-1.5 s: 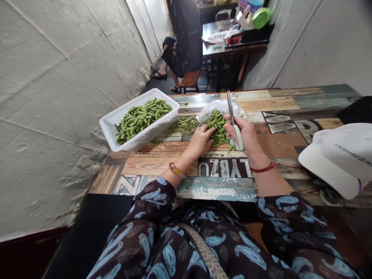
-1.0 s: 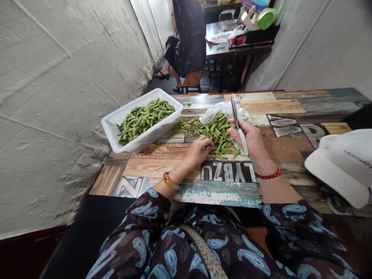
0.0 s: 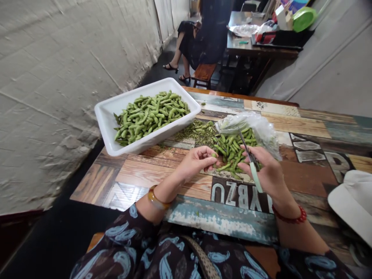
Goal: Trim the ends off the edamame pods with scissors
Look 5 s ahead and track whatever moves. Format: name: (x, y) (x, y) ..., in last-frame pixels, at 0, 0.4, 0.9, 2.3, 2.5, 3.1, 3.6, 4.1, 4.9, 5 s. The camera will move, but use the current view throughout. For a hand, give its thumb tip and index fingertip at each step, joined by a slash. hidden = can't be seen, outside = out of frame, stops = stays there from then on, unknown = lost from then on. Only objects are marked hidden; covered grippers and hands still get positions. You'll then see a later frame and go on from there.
scissors with pale green handles: (250, 160) (249, 157) (248, 156) (249, 156) (250, 155) (249, 154) (251, 154) (251, 155) (255, 151) (254, 152)
left hand: (220, 160)/(216, 159) (211, 150)/(217, 146) (199, 154)/(208, 148) (189, 148)/(195, 146) (194, 144)/(194, 144) (198, 142)/(195, 140) (200, 178)/(207, 176) (210, 161)/(214, 161) (227, 168)/(228, 164) (228, 167)/(230, 165)
right hand: (238, 162)/(241, 147) (239, 161)/(242, 148) (240, 162)/(241, 148) (241, 162)/(243, 147) (241, 162)/(243, 147) (240, 163)/(242, 147) (243, 162)/(245, 146) (244, 162)/(245, 146) (245, 158)/(248, 143) (244, 159)/(248, 144)

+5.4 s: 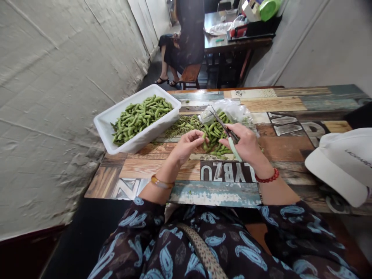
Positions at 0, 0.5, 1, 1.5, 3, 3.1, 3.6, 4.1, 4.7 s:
scissors with pale green handles: (227, 133) (215, 144) (213, 145) (214, 145) (212, 143) (212, 143) (212, 144) (211, 145) (227, 133)
green edamame pod: (204, 137) (199, 141) (202, 146) (203, 144) (201, 144) (202, 144) (200, 144) (201, 145) hidden
left hand: (208, 139)/(206, 139) (200, 140)/(202, 138) (206, 144)/(208, 146) (203, 143)/(204, 146) (201, 141)/(202, 139) (202, 142)/(202, 140) (203, 142)/(205, 141) (205, 142)/(207, 145) (208, 146)/(207, 149)
right hand: (220, 140)/(221, 127) (211, 157)/(208, 139) (210, 160)/(206, 140) (210, 157)/(206, 141) (209, 157)/(206, 137) (209, 157)/(206, 137) (210, 157)/(206, 137) (210, 157)/(205, 139) (218, 141)/(221, 127)

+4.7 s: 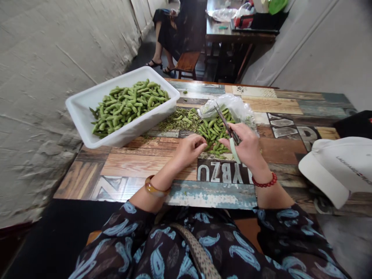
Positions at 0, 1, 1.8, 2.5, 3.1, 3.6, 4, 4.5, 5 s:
scissors with pale green handles: (230, 132) (220, 138) (215, 143) (214, 143) (214, 143) (213, 142) (213, 144) (219, 137) (213, 141)
green edamame pod: hidden (202, 135) (194, 140) (194, 139) (194, 139) (192, 139) (193, 140) (191, 136) (194, 134)
left hand: (207, 145)/(206, 147) (204, 140)/(205, 135) (205, 140)/(204, 140) (205, 140)/(205, 141) (206, 142)/(206, 142) (204, 140)/(203, 139) (205, 142)/(203, 142) (201, 138)/(196, 136) (198, 135)/(197, 132)
right hand: (220, 140)/(223, 125) (214, 149)/(213, 132) (212, 154)/(208, 137) (211, 155)/(207, 139) (211, 155)/(207, 140) (210, 156)/(207, 137) (210, 156)/(207, 140) (212, 147)/(214, 132) (209, 153)/(208, 135)

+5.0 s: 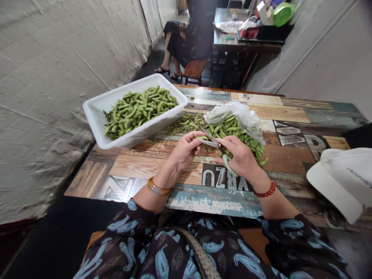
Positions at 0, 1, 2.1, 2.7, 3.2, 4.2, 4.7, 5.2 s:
scissors with pale green handles: (219, 146) (229, 143) (231, 142) (220, 146) (220, 148) (219, 146) (220, 147) (235, 140)
green edamame pod: hidden hidden (208, 140) (204, 143) (204, 144) (200, 140) (206, 145) (200, 147)
left hand: (206, 140)/(204, 137) (205, 136)/(206, 141) (210, 143)/(206, 141) (214, 145)/(209, 145) (215, 147)/(213, 146) (206, 140)/(200, 138) (211, 144)/(205, 145) (204, 137)/(203, 140)
right hand: (216, 158)/(215, 140) (221, 151)/(223, 136) (222, 149)/(224, 135) (215, 159)/(214, 142) (214, 162)/(213, 144) (214, 160)/(214, 141) (214, 160)/(214, 143) (223, 147)/(226, 133)

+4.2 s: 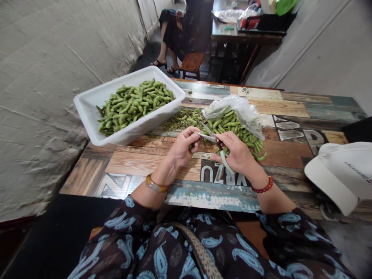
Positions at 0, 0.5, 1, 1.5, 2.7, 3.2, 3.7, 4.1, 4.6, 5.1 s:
scissors with pale green handles: (217, 141) (219, 142) (233, 136) (232, 135) (220, 141) (219, 143) (222, 139) (219, 141) (219, 143) (229, 137)
green edamame pod: (198, 136) (204, 141) (198, 142) hidden hidden hidden hidden hidden hidden hidden
green edamame pod: hidden hidden hidden hidden (205, 139) (203, 139) (206, 136) (204, 137) (205, 140) (197, 140)
left hand: (204, 136)/(198, 133) (209, 139)/(203, 140) (202, 132)/(200, 135) unknown
right hand: (213, 156)/(212, 137) (212, 156)/(212, 138) (222, 143)/(225, 128) (222, 142)/(224, 128) (214, 156)/(214, 137) (213, 157)/(212, 141) (216, 151)/(217, 135) (213, 156)/(212, 138) (214, 156)/(212, 141) (219, 146)/(222, 131)

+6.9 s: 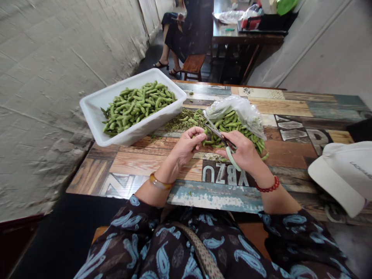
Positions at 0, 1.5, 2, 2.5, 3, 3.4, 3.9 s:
green edamame pod: (206, 133) (201, 132) (204, 136) (192, 137) hidden hidden hidden
green edamame pod: (209, 143) (209, 143) (209, 143) (209, 143) (210, 142) (206, 133) (202, 137)
left hand: (210, 136)/(204, 135) (206, 133)/(199, 132) (210, 138)/(202, 137) (198, 127)/(195, 132) (207, 146)/(210, 145) (208, 133)/(205, 136) (211, 137)/(209, 140)

